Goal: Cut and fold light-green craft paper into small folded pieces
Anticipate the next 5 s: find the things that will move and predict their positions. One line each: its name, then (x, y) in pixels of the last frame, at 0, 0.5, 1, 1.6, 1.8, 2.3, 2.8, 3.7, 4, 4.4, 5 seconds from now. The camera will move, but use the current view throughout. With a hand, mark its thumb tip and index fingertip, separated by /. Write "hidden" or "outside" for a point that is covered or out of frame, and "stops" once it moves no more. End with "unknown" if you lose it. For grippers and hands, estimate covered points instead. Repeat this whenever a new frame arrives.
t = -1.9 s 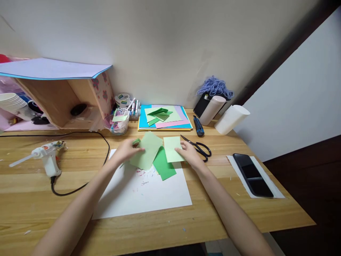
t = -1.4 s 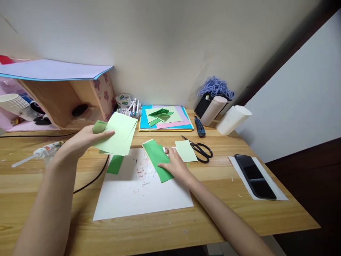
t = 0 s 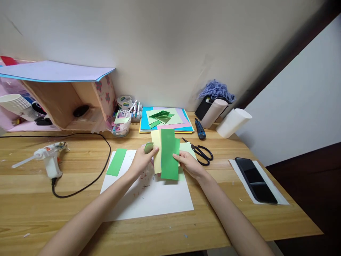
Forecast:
large green paper piece: (169, 154) (169, 153) (171, 152) (174, 148) (174, 149) (170, 148) (176, 148) (176, 149) (177, 149) (175, 151) (146, 154)
small green paper strip: (116, 162) (116, 162) (116, 162) (116, 162) (116, 162) (116, 162) (139, 157) (180, 146) (181, 150) (178, 149) (188, 144)
folded light-green paper piece: (149, 148) (150, 149) (152, 150) (145, 147) (141, 145) (160, 155) (129, 149) (161, 145) (161, 150) (158, 148) (129, 151)
left hand: (160, 147)/(157, 153) (163, 148)/(159, 155) (166, 157)/(160, 157) (150, 156)/(150, 155) (147, 151)/(144, 150) (163, 158)/(166, 160) (134, 155)/(132, 154) (176, 145)/(168, 147) (171, 148)/(169, 149) (168, 147)/(167, 149) (141, 149)/(138, 154)
right hand: (173, 155)/(168, 154) (172, 153)/(167, 153) (173, 153)/(170, 148) (178, 150)/(176, 148) (178, 149)/(175, 148) (170, 157)/(171, 149) (178, 149)/(177, 147) (176, 152)/(175, 143) (176, 150)/(176, 144) (178, 149)/(178, 148) (184, 148)/(183, 149)

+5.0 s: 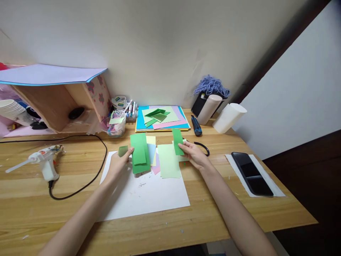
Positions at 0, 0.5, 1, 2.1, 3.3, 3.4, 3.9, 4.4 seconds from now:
large green paper piece: (140, 153) (154, 161) (120, 161) stops
small green paper strip: (178, 142) (154, 156) (169, 148) (166, 146) (169, 149) (167, 147) (167, 138) (172, 136)
folded light-green paper piece: (123, 151) (138, 158) (106, 152) (165, 149) (169, 151) (168, 152) (172, 145) (175, 143)
left hand: (135, 148)/(133, 154) (149, 156)/(149, 158) (118, 152)/(113, 158) (173, 150)/(165, 134) (177, 152)/(180, 150) (174, 147)/(178, 148) (164, 141)/(164, 140) (147, 153)/(140, 144)
right hand: (178, 146)/(177, 147) (157, 160)/(158, 158) (170, 150)/(167, 149) (167, 156)/(162, 149) (166, 157)/(161, 148) (165, 157)/(162, 147) (171, 146)/(168, 147) (175, 144)/(173, 147)

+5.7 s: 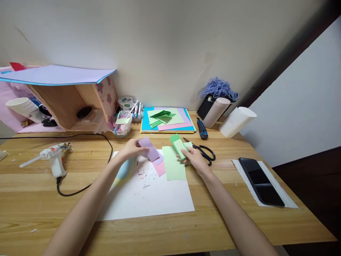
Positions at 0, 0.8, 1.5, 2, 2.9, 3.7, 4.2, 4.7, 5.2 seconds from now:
small green paper strip: (176, 141) (169, 149) stops
folded light-green paper piece: (180, 148) (176, 155) stops
purple paper strip: (149, 149) (130, 141) (127, 138) (127, 139) (128, 139) (130, 140) (151, 143) (144, 137) (141, 138)
purple paper strip: (158, 158) (158, 158) (158, 158) (152, 154) (151, 154) (153, 152) (151, 145) (145, 139) (142, 140)
small pink paper strip: hidden (149, 151) (159, 141) stops
left hand: (149, 149)/(147, 148) (133, 138)/(129, 143) (131, 137)/(126, 141) (131, 137)/(126, 141) (131, 138)/(127, 141) (133, 137)/(132, 141) (153, 139)/(156, 140) (148, 134)/(152, 130) (144, 131)/(150, 132)
right hand: (180, 149)/(180, 153) (150, 156)/(154, 152) (157, 145)/(162, 143) (150, 153)/(155, 151) (151, 155)/(156, 151) (149, 151)/(153, 148) (151, 140)/(155, 140) (143, 146)/(143, 141) (138, 148)/(142, 152)

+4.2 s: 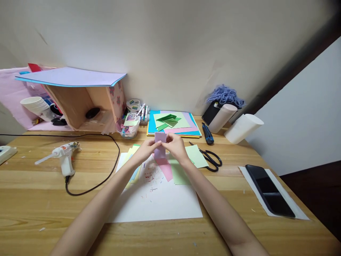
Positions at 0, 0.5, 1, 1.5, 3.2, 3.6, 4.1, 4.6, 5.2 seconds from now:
small green paper strip: (178, 153) (178, 153) (178, 153) hidden (174, 148) (172, 147) (171, 147) (182, 155) (183, 153)
folded light-green paper piece: (186, 159) (186, 159) (186, 159) hidden (176, 157) (174, 154) (174, 154) (181, 160) (181, 159)
purple paper strip: (160, 145) (154, 139) (151, 140) (166, 144) (169, 143) (166, 144) (163, 144) hidden hidden
purple paper strip: (160, 147) (155, 141) (152, 142) (167, 147) (169, 145) (166, 146) (163, 145) hidden hidden
left hand: (162, 141)/(165, 142) (159, 136)/(162, 133) (155, 133)/(159, 135) (168, 143)/(173, 143) (171, 148)/(180, 153) (175, 152)/(177, 152) (174, 151)/(179, 149) (184, 159)/(186, 158) (186, 159)/(183, 154)
right hand: (160, 142)/(163, 142) (153, 148)/(152, 143) (149, 150)/(152, 154) (169, 151)/(168, 156) (174, 157)/(176, 157) (174, 156)/(177, 155) (177, 155)/(178, 151) (181, 164)/(176, 157) (178, 166)/(177, 156)

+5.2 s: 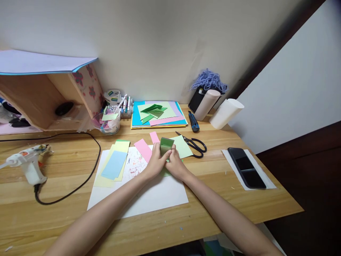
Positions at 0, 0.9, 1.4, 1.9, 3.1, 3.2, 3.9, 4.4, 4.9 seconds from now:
small green paper strip: (167, 145) (159, 142) (158, 142) (163, 144) (170, 153) (169, 152) (166, 149) (147, 143) (129, 149)
folded light-green paper piece: (166, 151) (164, 151) (162, 151) (163, 149) (170, 155) (169, 155) (168, 163) (175, 154) (167, 162)
left hand: (170, 150)/(168, 146) (164, 146)/(169, 142) (163, 145)/(169, 147) (168, 149)/(171, 154) (169, 158)/(177, 155) (171, 157)/(177, 158) (170, 151)/(173, 162) (151, 143)/(155, 148) (130, 147)/(136, 149)
right hand: (163, 158)/(162, 148) (167, 155)/(163, 154) (167, 152)/(169, 148) (169, 150)/(167, 145) (170, 160)/(168, 156) (171, 155)/(170, 154) (171, 156)/(171, 151) (175, 153)/(176, 152) (155, 141)/(152, 134)

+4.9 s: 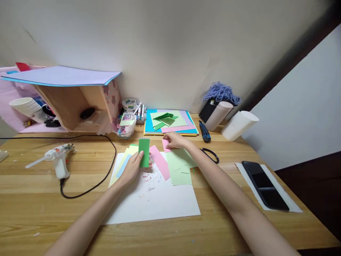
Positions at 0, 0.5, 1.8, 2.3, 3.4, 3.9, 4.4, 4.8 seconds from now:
small green paper strip: (144, 153) (145, 153) (148, 153) (153, 152) stops
folded light-green paper piece: (183, 166) (183, 166) (183, 166) (183, 165) (182, 164) (174, 164) (154, 160) (154, 160)
small pink paper strip: (167, 145) (155, 156) (147, 158) (154, 159) (155, 162) (154, 161) hidden hidden
left hand: (145, 150)/(150, 153) (144, 152)/(151, 155) (151, 158)/(154, 161) (156, 158)/(160, 160) (157, 161)/(162, 163) (157, 161)/(161, 163) (157, 161)/(160, 162) (160, 162)/(159, 168)
right hand: (167, 147)/(163, 140) (157, 158)/(161, 153) (163, 148)/(160, 144) (180, 167)/(182, 162) (185, 162)/(181, 154) (177, 162)/(177, 160) (161, 158)/(156, 160) (158, 160)/(155, 155)

